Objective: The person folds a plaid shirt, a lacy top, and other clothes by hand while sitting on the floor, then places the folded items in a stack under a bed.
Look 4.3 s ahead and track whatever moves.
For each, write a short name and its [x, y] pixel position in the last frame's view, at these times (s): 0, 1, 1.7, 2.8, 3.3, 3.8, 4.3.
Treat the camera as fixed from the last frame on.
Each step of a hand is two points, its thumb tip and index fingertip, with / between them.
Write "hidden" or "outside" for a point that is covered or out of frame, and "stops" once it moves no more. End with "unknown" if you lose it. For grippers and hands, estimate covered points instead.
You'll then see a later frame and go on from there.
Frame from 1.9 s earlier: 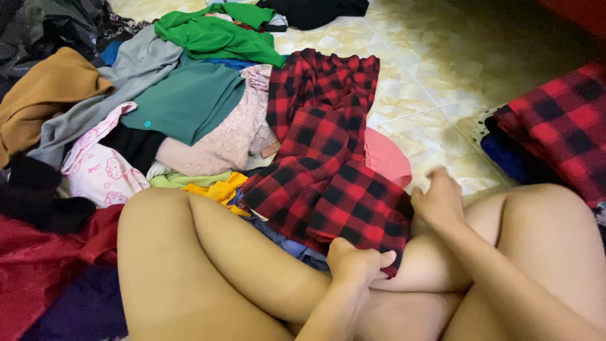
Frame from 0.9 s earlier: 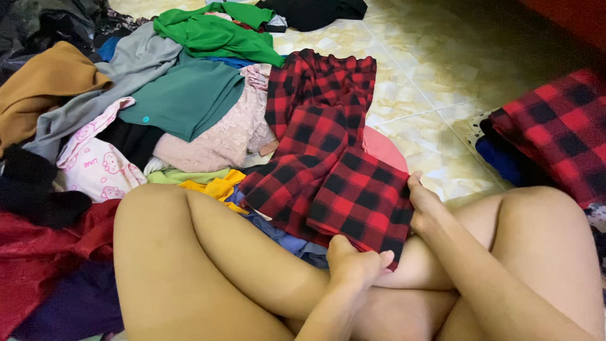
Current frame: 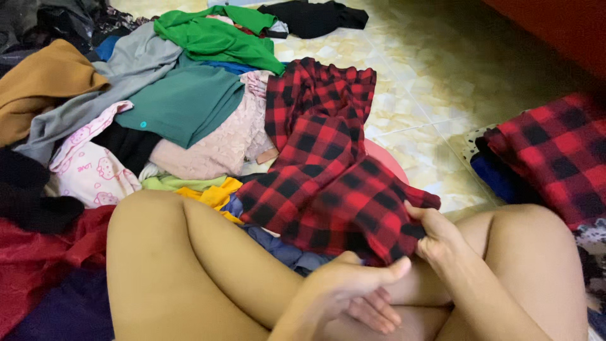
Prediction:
red and black plaid shirt with ruffled hem: [327, 166] [323, 169] [325, 166] [330, 114] [280, 119] [256, 137] [262, 73]
left hand: [414, 269]/[392, 301] [349, 235]/[347, 223] [345, 215]/[350, 201] [228, 125]/[237, 112] [149, 147]/[163, 143] [148, 155]/[159, 152] [129, 89]/[128, 75]
right hand: [402, 208]/[394, 206] [336, 207]/[335, 210] [335, 205]/[327, 200] [483, 51]/[481, 42] [433, 35]/[445, 30] [314, 129]/[304, 144] [425, 38]/[471, 44]

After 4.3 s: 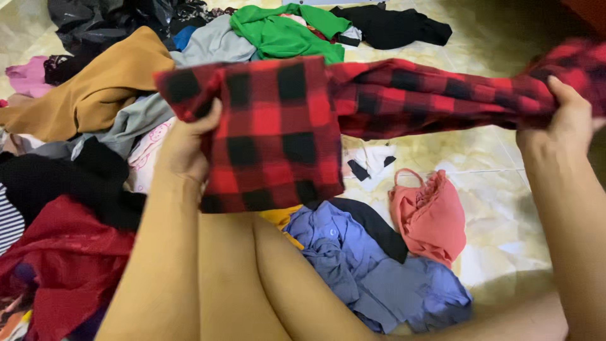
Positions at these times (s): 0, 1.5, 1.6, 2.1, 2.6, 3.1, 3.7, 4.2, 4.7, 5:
red and black plaid shirt with ruffled hem: [355, 104] [344, 172] [346, 168] [348, 179] [355, 176] [356, 175] [344, 185] [346, 179] [344, 183] [344, 185]
left hand: [226, 110]/[224, 93] [241, 178]/[237, 168] [233, 183]/[234, 166] [244, 181]/[245, 165] [254, 166]/[259, 157] [252, 168]/[257, 160] [244, 179]/[249, 169] [251, 181]/[248, 171] [246, 180]/[253, 172] [250, 180]/[258, 171]
right hand: [549, 87]/[605, 100] [490, 159]/[492, 169] [515, 161]/[514, 164] [504, 249]/[500, 221] [492, 222]/[501, 232] [480, 225]/[504, 214] [514, 272]/[500, 256] [509, 248]/[500, 241] [517, 228]/[515, 235] [492, 198]/[496, 214]

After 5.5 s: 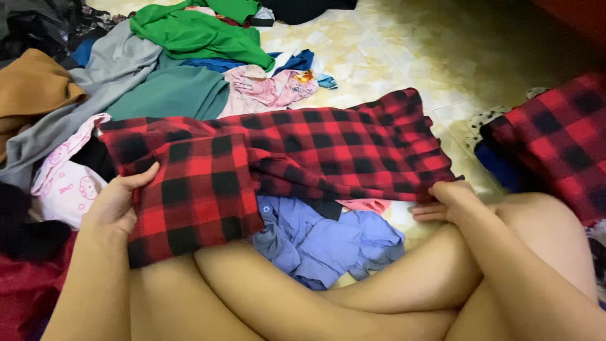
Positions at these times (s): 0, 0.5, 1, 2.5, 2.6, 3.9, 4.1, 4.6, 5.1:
red and black plaid shirt with ruffled hem: [270, 159] [276, 157] [231, 169] [290, 148] [283, 145] [276, 164] [270, 167] [281, 162] [272, 165]
left hand: [160, 173]/[169, 164] [162, 174]/[171, 167] [108, 134]/[64, 88] [246, 207]/[228, 202] [238, 200]/[234, 193] [334, 281]/[307, 263] [323, 269]/[308, 269] [248, 175]/[246, 161] outside/[281, 256]
right hand: [431, 195]/[431, 197] [427, 170]/[423, 177] [459, 82]/[467, 77] [297, 228]/[298, 207] [287, 226]/[296, 192] [347, 262]/[334, 236] [339, 262]/[333, 243] [312, 242]/[310, 249] [324, 260]/[320, 250]

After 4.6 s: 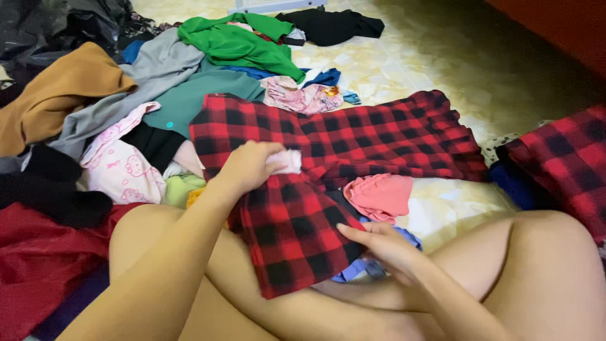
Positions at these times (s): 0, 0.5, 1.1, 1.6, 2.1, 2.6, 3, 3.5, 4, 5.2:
red and black plaid shirt with ruffled hem: [317, 159] [311, 160] [311, 159] [309, 154] [316, 141] [312, 142] [319, 160] [319, 160] [328, 156] [376, 158]
left hand: [285, 169]/[283, 158] [299, 318]/[313, 244] [269, 278]/[294, 245] [281, 247]/[292, 211] [247, 136]/[241, 137] [246, 161]/[245, 163] [256, 218]/[244, 204] [231, 182]/[211, 188] [240, 154]/[242, 157] [341, 178]/[323, 188]
right hand: [342, 234]/[338, 241] [351, 254]/[346, 244] [358, 229]/[364, 218] [349, 247]/[310, 226] [331, 202]/[352, 154] [286, 158]/[306, 152] [303, 188]/[319, 181] [294, 234]/[266, 184] [283, 203]/[277, 168] [361, 187]/[367, 204]

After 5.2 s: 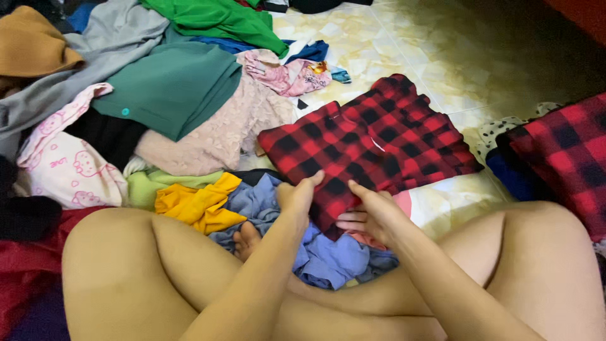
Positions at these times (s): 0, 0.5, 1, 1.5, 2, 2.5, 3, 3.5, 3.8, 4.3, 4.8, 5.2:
red and black plaid shirt with ruffled hem: [367, 150] [327, 191] [384, 155] [391, 172] [362, 172] [354, 208] [409, 221] [526, 299] [514, 295] [505, 288] [497, 284] [498, 285]
left hand: [328, 172]/[308, 181] [266, 208]/[249, 200] [425, 244]/[397, 196] [367, 185]/[355, 195] [331, 175]/[338, 158] [294, 226]/[307, 204] [361, 206]/[368, 192] [474, 275]/[461, 221] [464, 273]/[452, 218] [476, 272]/[433, 227] [423, 253]/[405, 238] [425, 254]/[408, 240]
right hand: [350, 183]/[356, 200] [285, 199]/[291, 175] [458, 186]/[421, 190] [407, 176]/[400, 179] [364, 226]/[351, 217] [445, 218]/[388, 195] [480, 252]/[464, 219] outside/[580, 309] [536, 227]/[590, 180] [439, 220]/[451, 205] stops

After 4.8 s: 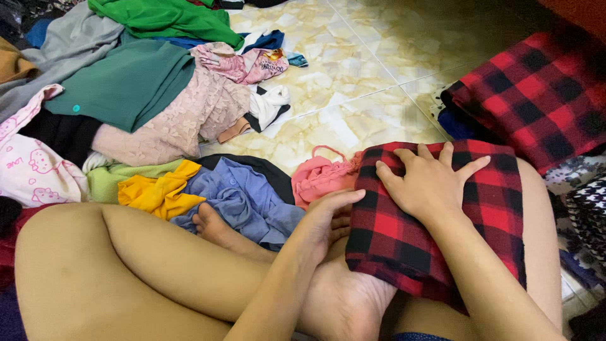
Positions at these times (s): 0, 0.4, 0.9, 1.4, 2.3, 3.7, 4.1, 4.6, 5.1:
red and black plaid shirt with ruffled hem: [437, 220] [437, 219] [437, 219] [436, 218] [436, 219] [418, 194] [419, 176] [463, 178] [490, 136]
left hand: [366, 200]/[358, 195] [366, 199]/[359, 195] [366, 198]/[360, 195] [365, 197]/[359, 194] [365, 199]/[359, 197] [372, 200]/[374, 182] [358, 178]/[358, 158] [401, 159]/[408, 115] [430, 91]/[440, 88]
right hand: [382, 168]/[395, 159] [382, 168]/[394, 160] [382, 167]/[394, 159] [382, 166]/[394, 158] [384, 166]/[398, 159] [468, 174]/[482, 166] [470, 135]/[455, 147] [511, 175]/[514, 141] [558, 125]/[535, 118]

